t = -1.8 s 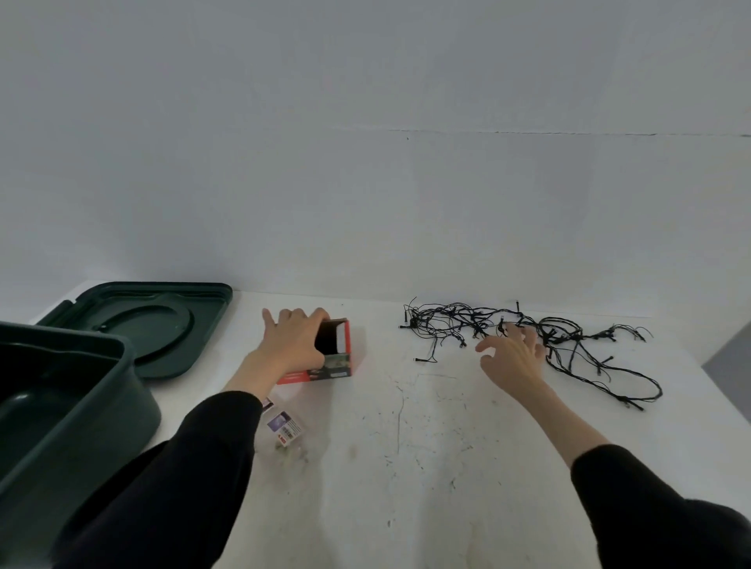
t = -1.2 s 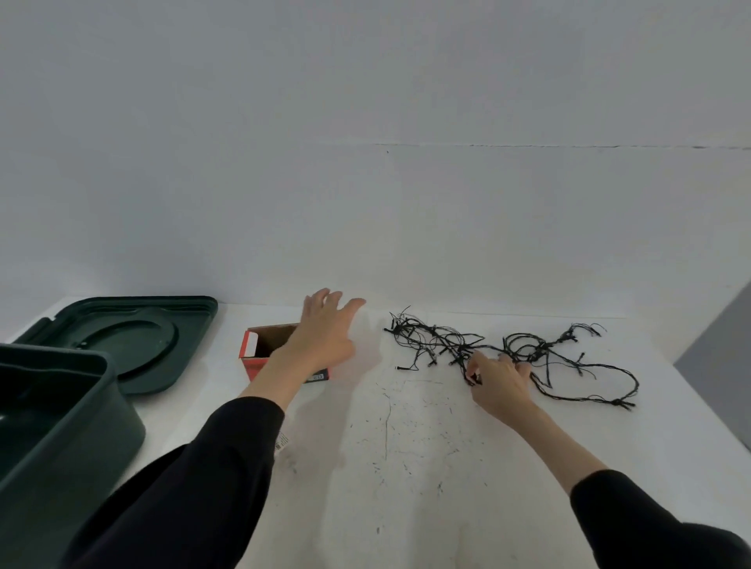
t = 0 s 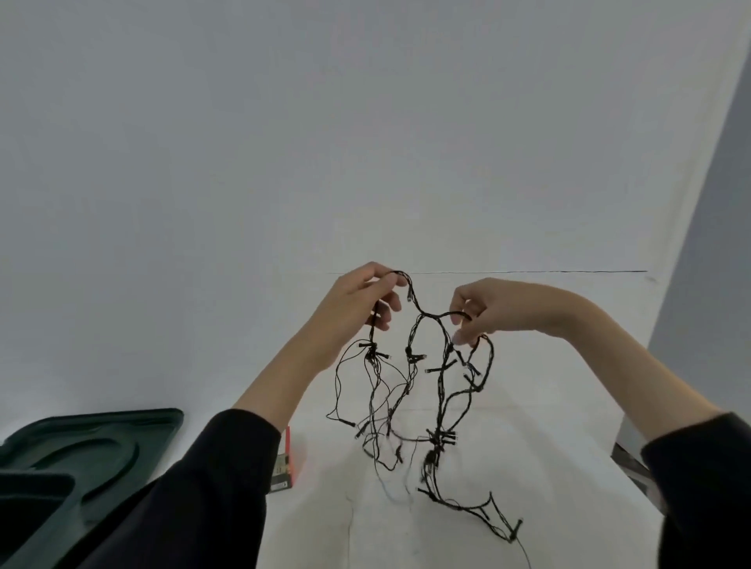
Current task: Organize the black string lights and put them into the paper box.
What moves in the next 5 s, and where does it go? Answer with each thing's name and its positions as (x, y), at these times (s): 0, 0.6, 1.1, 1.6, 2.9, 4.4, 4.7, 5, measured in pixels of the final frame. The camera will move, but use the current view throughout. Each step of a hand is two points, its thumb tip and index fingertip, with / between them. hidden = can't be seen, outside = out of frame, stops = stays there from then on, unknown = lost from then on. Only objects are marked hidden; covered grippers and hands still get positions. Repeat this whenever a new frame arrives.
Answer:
black string lights: (422, 393) (416, 436) (407, 388) (403, 422) (392, 444) (406, 443) (408, 437) (366, 418)
left hand: (394, 277)/(408, 288) (424, 291)/(432, 302) (393, 343)/(399, 346) (416, 317)/(424, 336) (330, 247)/(341, 267) (305, 295)/(316, 309) (432, 274)/(447, 282) (385, 334)/(396, 351)
right hand: (451, 343)/(459, 332) (439, 225)/(450, 242) (509, 144)/(515, 162) (492, 144)/(499, 167) (487, 316)/(493, 327) (501, 218)/(518, 231) (417, 193)/(395, 193) (515, 173)/(496, 169)

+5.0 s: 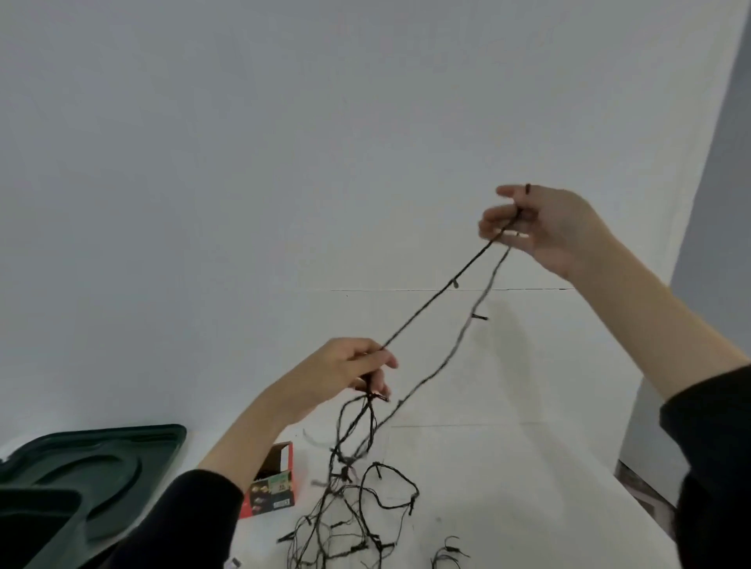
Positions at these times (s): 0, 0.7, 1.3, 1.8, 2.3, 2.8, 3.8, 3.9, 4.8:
black string lights: (370, 434) (373, 460) (399, 460) (393, 454) (386, 460) (391, 428) (434, 386) (452, 386) (453, 404)
left hand: (389, 351)/(399, 368) (384, 324)/(392, 317) (390, 290)/(392, 306) (381, 297)/(382, 308) (351, 335)/(355, 346) (412, 260)/(422, 276) (349, 389)/(351, 410) (358, 367)/(362, 387) (395, 397)/(403, 401)
right hand: (510, 199)/(492, 195) (456, 248)/(452, 269) (468, 271)/(469, 256) (475, 240)/(477, 261) (577, 225)/(584, 227) (418, 299)/(408, 291) (578, 185)/(558, 199) (512, 242)/(505, 256) (486, 229)/(477, 248)

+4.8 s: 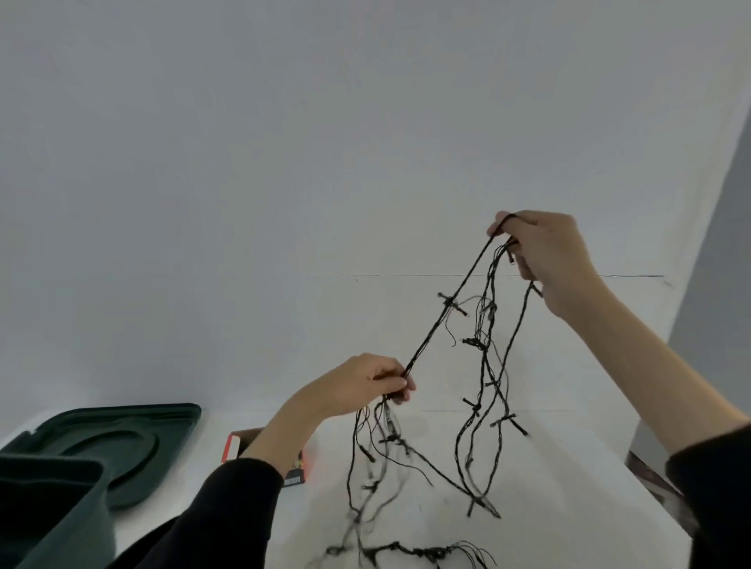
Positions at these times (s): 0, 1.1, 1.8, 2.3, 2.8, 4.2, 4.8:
black string lights: (464, 387) (432, 435) (483, 413) (528, 440) (486, 444) (459, 492) (489, 527)
left hand: (405, 380)/(413, 384) (425, 288)/(438, 297) (355, 348)/(361, 361) (353, 397)/(356, 413) (498, 310)/(499, 313) (462, 368)/(460, 379) (356, 551)/(360, 528)
right hand: (502, 210)/(492, 230) (416, 327)/(418, 353) (541, 254)/(533, 275) (565, 243)/(549, 262) (484, 257)/(470, 262) (457, 419)/(438, 357) (487, 435)/(472, 448)

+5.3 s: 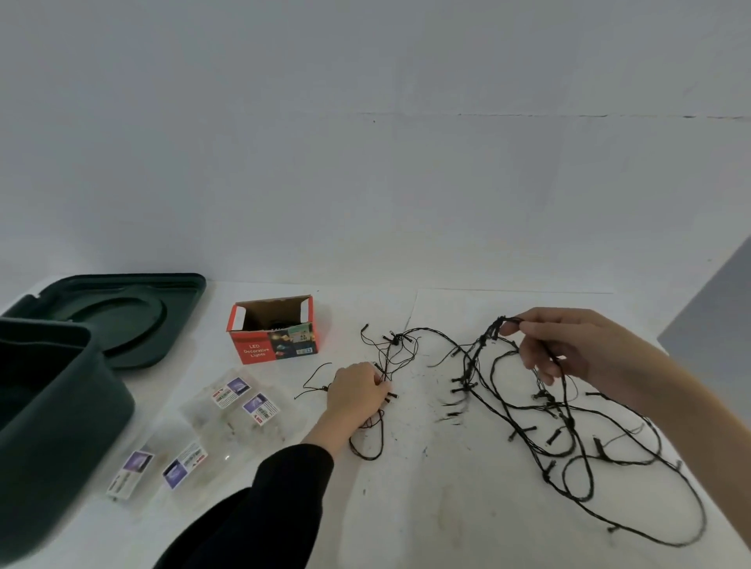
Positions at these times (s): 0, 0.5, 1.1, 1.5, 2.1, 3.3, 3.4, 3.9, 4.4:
black string lights: (522, 405) (521, 376) (547, 317) (559, 258) (555, 243) (541, 259) (533, 259) (565, 259) (551, 269)
left hand: (387, 378)/(377, 386) (425, 270)/(439, 275) (365, 247)/(377, 261) (474, 140)/(499, 123) (514, 199)/(525, 209) (477, 241)/(472, 207) (548, 184)/(535, 148) (474, 247)/(474, 283) (390, 298)/(387, 327)
right hand: (519, 329)/(497, 338) (524, 257)/(517, 259) (563, 156)/(556, 167) (542, 6)/(528, 42) outside outside/(546, 7) outside/(537, 11) outside/(609, 13) (637, 54)/(622, 67)

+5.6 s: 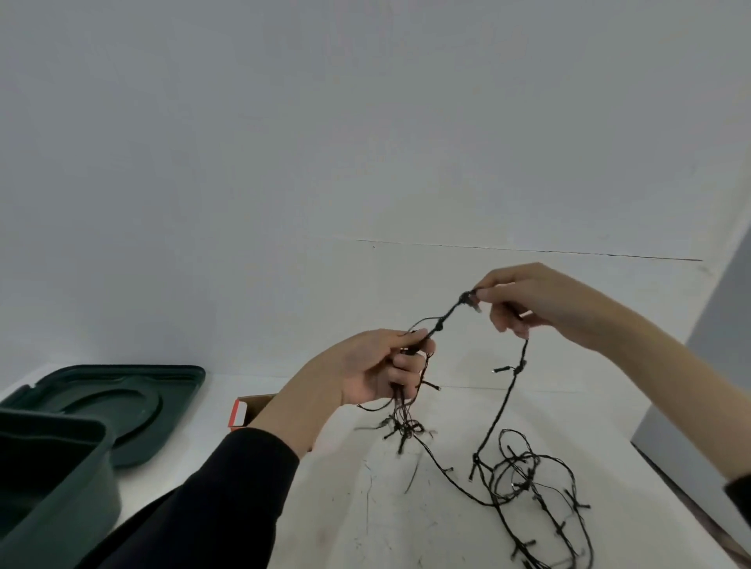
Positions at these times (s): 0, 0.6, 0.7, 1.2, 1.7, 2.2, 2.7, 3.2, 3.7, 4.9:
black string lights: (487, 452) (479, 403) (471, 359) (473, 328) (477, 322) (463, 283) (474, 278) (525, 271) (486, 259) (424, 246)
left hand: (427, 334)/(430, 350) (453, 218)/(454, 237) (417, 170)/(419, 186) (318, 246)/(322, 261) (504, 163)/(443, 178) (474, 60)/(498, 100) (479, 336)/(477, 323) (405, 329)/(400, 332) (348, 321)/(356, 325) (453, 249)/(448, 250)
right hand: (478, 297)/(475, 312) (428, 402)/(419, 350) (442, 410)/(428, 385) (529, 279)/(529, 293) (485, 120)/(469, 110) (505, 23)/(497, 29) outside outside outside (611, 8)/outside

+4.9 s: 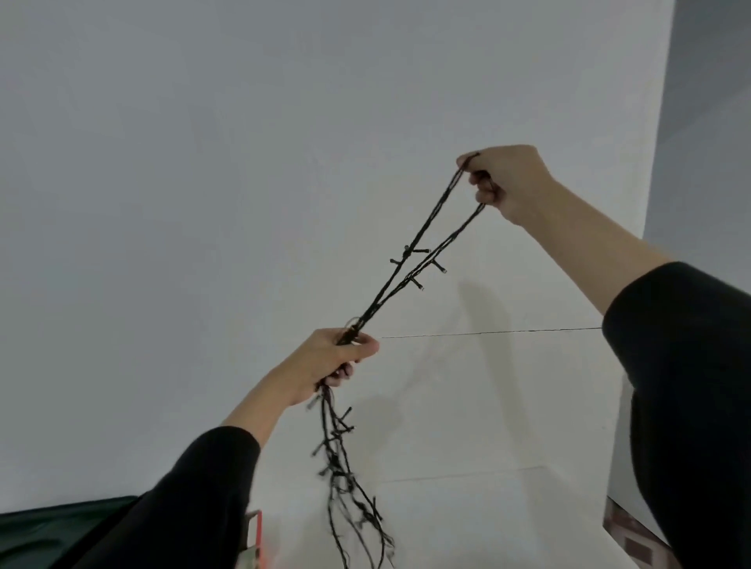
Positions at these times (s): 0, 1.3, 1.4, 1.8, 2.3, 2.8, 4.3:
black string lights: (352, 352) (345, 376) (354, 381) (359, 364) (381, 409) (356, 427) (301, 477)
left hand: (379, 352)/(375, 352) (383, 270)/(398, 262) (387, 268)/(400, 257) (317, 275)/(321, 255) (331, 489)/(341, 473) (306, 376)/(303, 347) (302, 427)/(313, 432)
right hand: (464, 169)/(461, 166) (360, 330)/(383, 283) (316, 350)/(357, 294) (352, 374)/(346, 400) (396, 380)/(389, 397) (359, 383)/(361, 392) (305, 474)/(292, 456)

